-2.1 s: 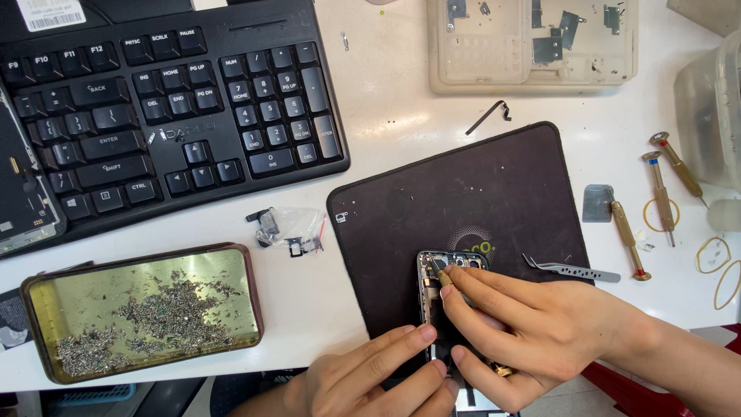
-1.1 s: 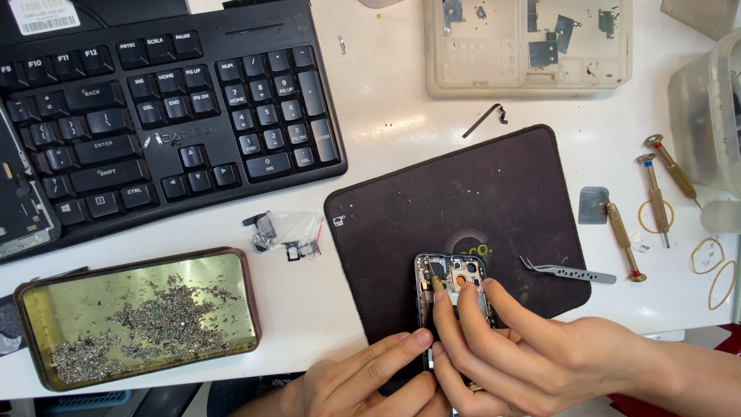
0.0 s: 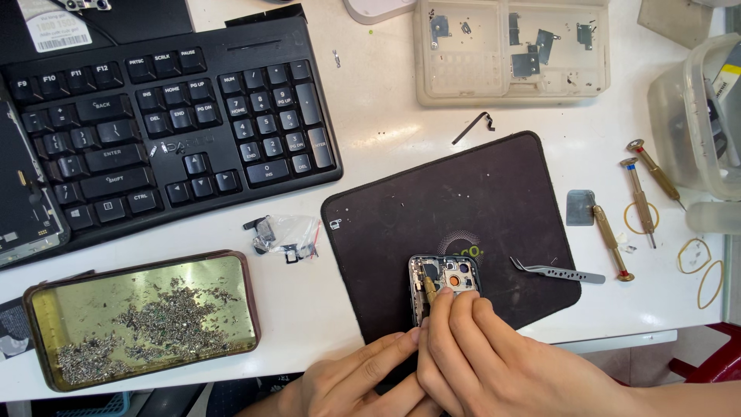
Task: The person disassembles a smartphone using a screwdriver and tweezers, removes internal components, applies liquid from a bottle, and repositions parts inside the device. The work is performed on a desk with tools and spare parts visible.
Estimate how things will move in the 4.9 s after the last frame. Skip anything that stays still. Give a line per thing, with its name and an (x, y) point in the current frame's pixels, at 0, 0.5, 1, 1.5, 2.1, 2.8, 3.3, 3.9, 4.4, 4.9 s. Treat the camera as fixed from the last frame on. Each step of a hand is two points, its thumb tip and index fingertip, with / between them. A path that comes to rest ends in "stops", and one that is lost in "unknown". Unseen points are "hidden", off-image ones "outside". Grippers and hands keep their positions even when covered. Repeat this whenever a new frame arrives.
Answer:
left hand: (432, 388)/(427, 360) (423, 381)/(425, 360) (422, 375)/(425, 364) (426, 377)/(425, 356) (428, 380)/(417, 360) (427, 371)/(418, 356) (427, 369)/(417, 360) (425, 378)/(420, 364) (432, 379)/(413, 365) (428, 373)/(417, 355)
right hand: (448, 361)/(443, 314) (463, 341)/(462, 315) (455, 339)/(464, 318) (456, 337)/(460, 312) (459, 341)/(461, 317) (460, 340)/(463, 315) (458, 335)/(463, 318) (457, 338)/(457, 319) (459, 345)/(462, 326) (453, 344)/(456, 323)

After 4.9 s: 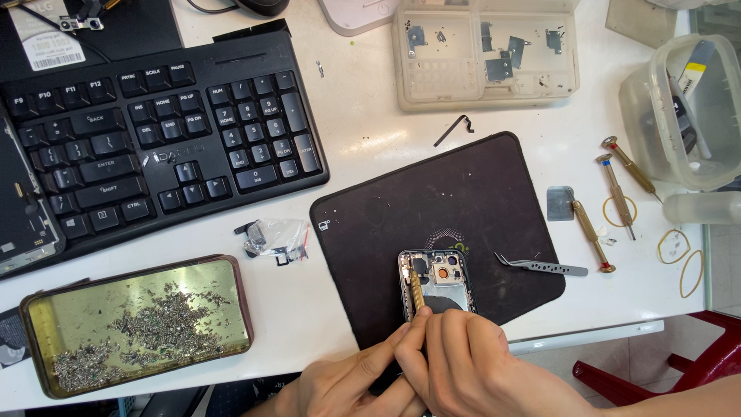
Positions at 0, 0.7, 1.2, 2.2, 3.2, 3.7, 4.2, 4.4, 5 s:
opened smartphone chassis: (438, 323) (437, 321) (438, 319) (438, 303) (439, 299) (438, 298) (436, 299) (434, 304) (404, 294)
gold screwdriver with black ring: (423, 320) (421, 317) (623, 319) (540, 151) (515, 171) (514, 172) (515, 174) (528, 172) (559, 235)
left hand: (418, 363)/(407, 347) (414, 372)/(408, 355) (415, 371)/(424, 361) (425, 341)/(415, 316) (411, 312)/(405, 296) (409, 311)/(402, 294) (446, 365)/(423, 323) (502, 408)/(413, 318) (418, 362)/(355, 311)
right hand: (444, 336)/(445, 315) (447, 336)/(436, 313) (605, 325)/(612, 299) (518, 157)/(562, 113) (502, 170)/(530, 118) (500, 171)/(529, 118) (502, 173)/(534, 121) (516, 168)/(553, 123) (530, 235)/(600, 200)

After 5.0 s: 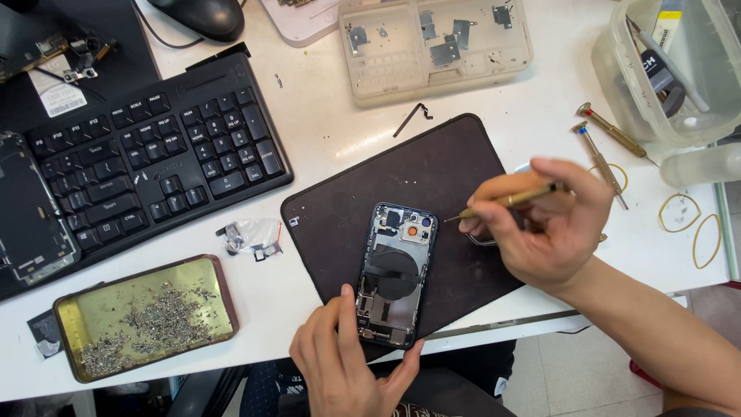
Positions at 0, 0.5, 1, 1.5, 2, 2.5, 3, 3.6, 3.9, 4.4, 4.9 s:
opened smartphone chassis: (393, 276) (360, 333) (371, 323) (371, 311) (379, 324) (379, 325) (378, 329) (380, 347) (386, 352) (389, 354) (392, 354)
gold screwdriver with black ring: (507, 200) (479, 276) (466, 283) (450, 290) (433, 298) (420, 299) (424, 309) (412, 344) stops
left hand: (412, 340)/(343, 291) (282, 345)/(315, 314) (327, 387)/(323, 334) (367, 355)/(322, 306) (339, 354)/(346, 331) (323, 349)/(335, 313) (318, 355)/(333, 319) (360, 379)/(332, 375) (357, 403)/(326, 390) (363, 405)/(336, 387) (372, 407)/(348, 390)
right hand: (486, 204)/(536, 160) (455, 276)/(440, 283) (419, 299)/(430, 267) (412, 298)/(422, 268) (404, 307)/(405, 291) (400, 301)/(397, 295) (414, 311)/(407, 306) (405, 339)/(409, 317) (407, 354)/(410, 337) (409, 357)/(408, 338) (398, 355)/(402, 336)

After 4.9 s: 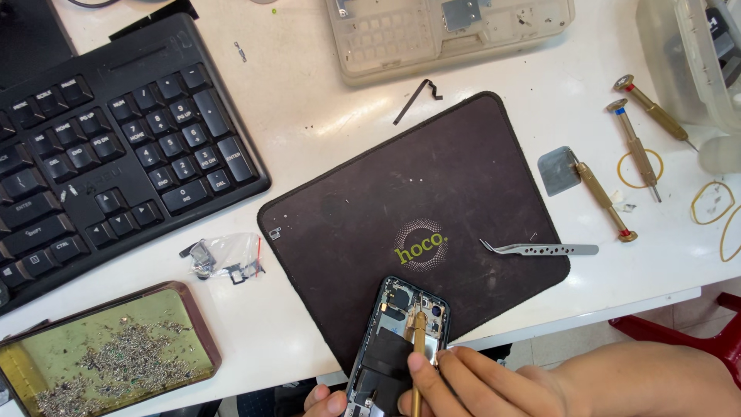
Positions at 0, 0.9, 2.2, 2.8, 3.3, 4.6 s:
opened smartphone chassis: (396, 357) (407, 343) (442, 348) stops
gold screwdriver with black ring: (418, 368) (437, 362) (468, 357) (468, 359) (470, 348) (468, 348)
left hand: (377, 414)/(350, 402) (385, 405)/(366, 390) (431, 384)/(391, 388) (423, 387)/(398, 381) (429, 386)/(410, 371) (436, 380)/(415, 374)
right hand: (408, 384)/(412, 362) (445, 366)/(423, 364) (473, 378)/(445, 358) (459, 368)/(442, 366) (449, 345)/(443, 362) (463, 359)/(446, 368)

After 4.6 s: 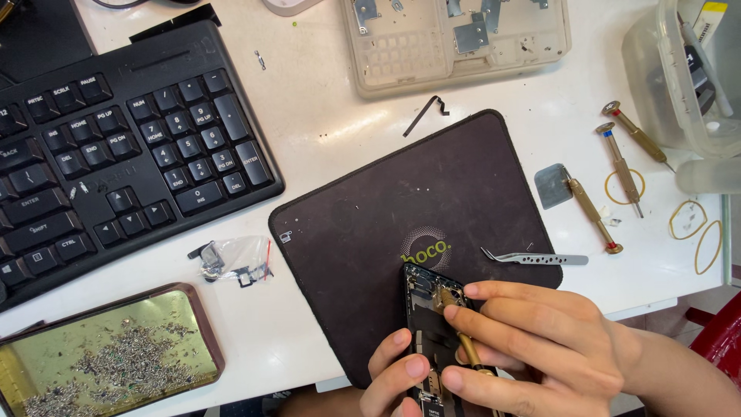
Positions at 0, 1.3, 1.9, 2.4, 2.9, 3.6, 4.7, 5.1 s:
opened smartphone chassis: (441, 350) (457, 333) (456, 362) (448, 334) (443, 305) (445, 312) stops
gold screwdriver with black ring: (468, 346) (557, 230) (581, 227) (561, 215) stops
gold screwdriver with red ring: (591, 212) hidden hidden (597, 223) (658, 181) (491, 133) (496, 155) (493, 155)
left hand: (431, 385)/(411, 378) (496, 403)/(503, 342) (424, 396)/(451, 292) (425, 362)/(413, 263) (408, 338)/(392, 259) (424, 312)/(403, 273) (398, 275)/(391, 268) (396, 278)/(392, 269)
right hand: (464, 356)/(448, 363) (574, 261)/(596, 209) (607, 264)/(619, 220) (600, 234)/(619, 218) (641, 201)/(670, 184) (473, 157)/(519, 59) (469, 168)/(515, 84) (465, 169)/(507, 88)

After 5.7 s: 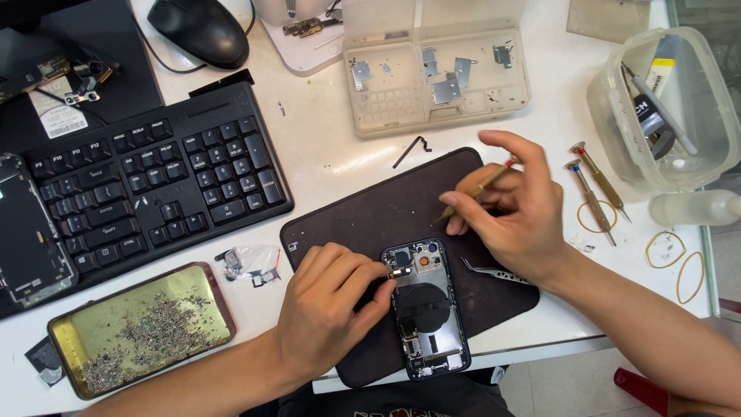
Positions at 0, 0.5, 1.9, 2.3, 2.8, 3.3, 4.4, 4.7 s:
gold screwdriver with red ring: (477, 190) (417, 238) hidden hidden (370, 250) (372, 249) (463, 177) (461, 179)
left hand: (389, 287)/(382, 273) (390, 282)/(378, 252) (395, 299)/(383, 274) (394, 300)/(382, 277) (394, 301)/(384, 275) (392, 301)/(384, 277) (390, 305)/(389, 264) (392, 301)/(390, 263)
right hand: (451, 197)/(480, 137) (395, 256)/(408, 202) (397, 261)/(358, 235) (400, 271)/(359, 249) (379, 266)/(346, 241) (382, 272)/(349, 245) (454, 184)/(469, 136) (453, 182)/(469, 129)

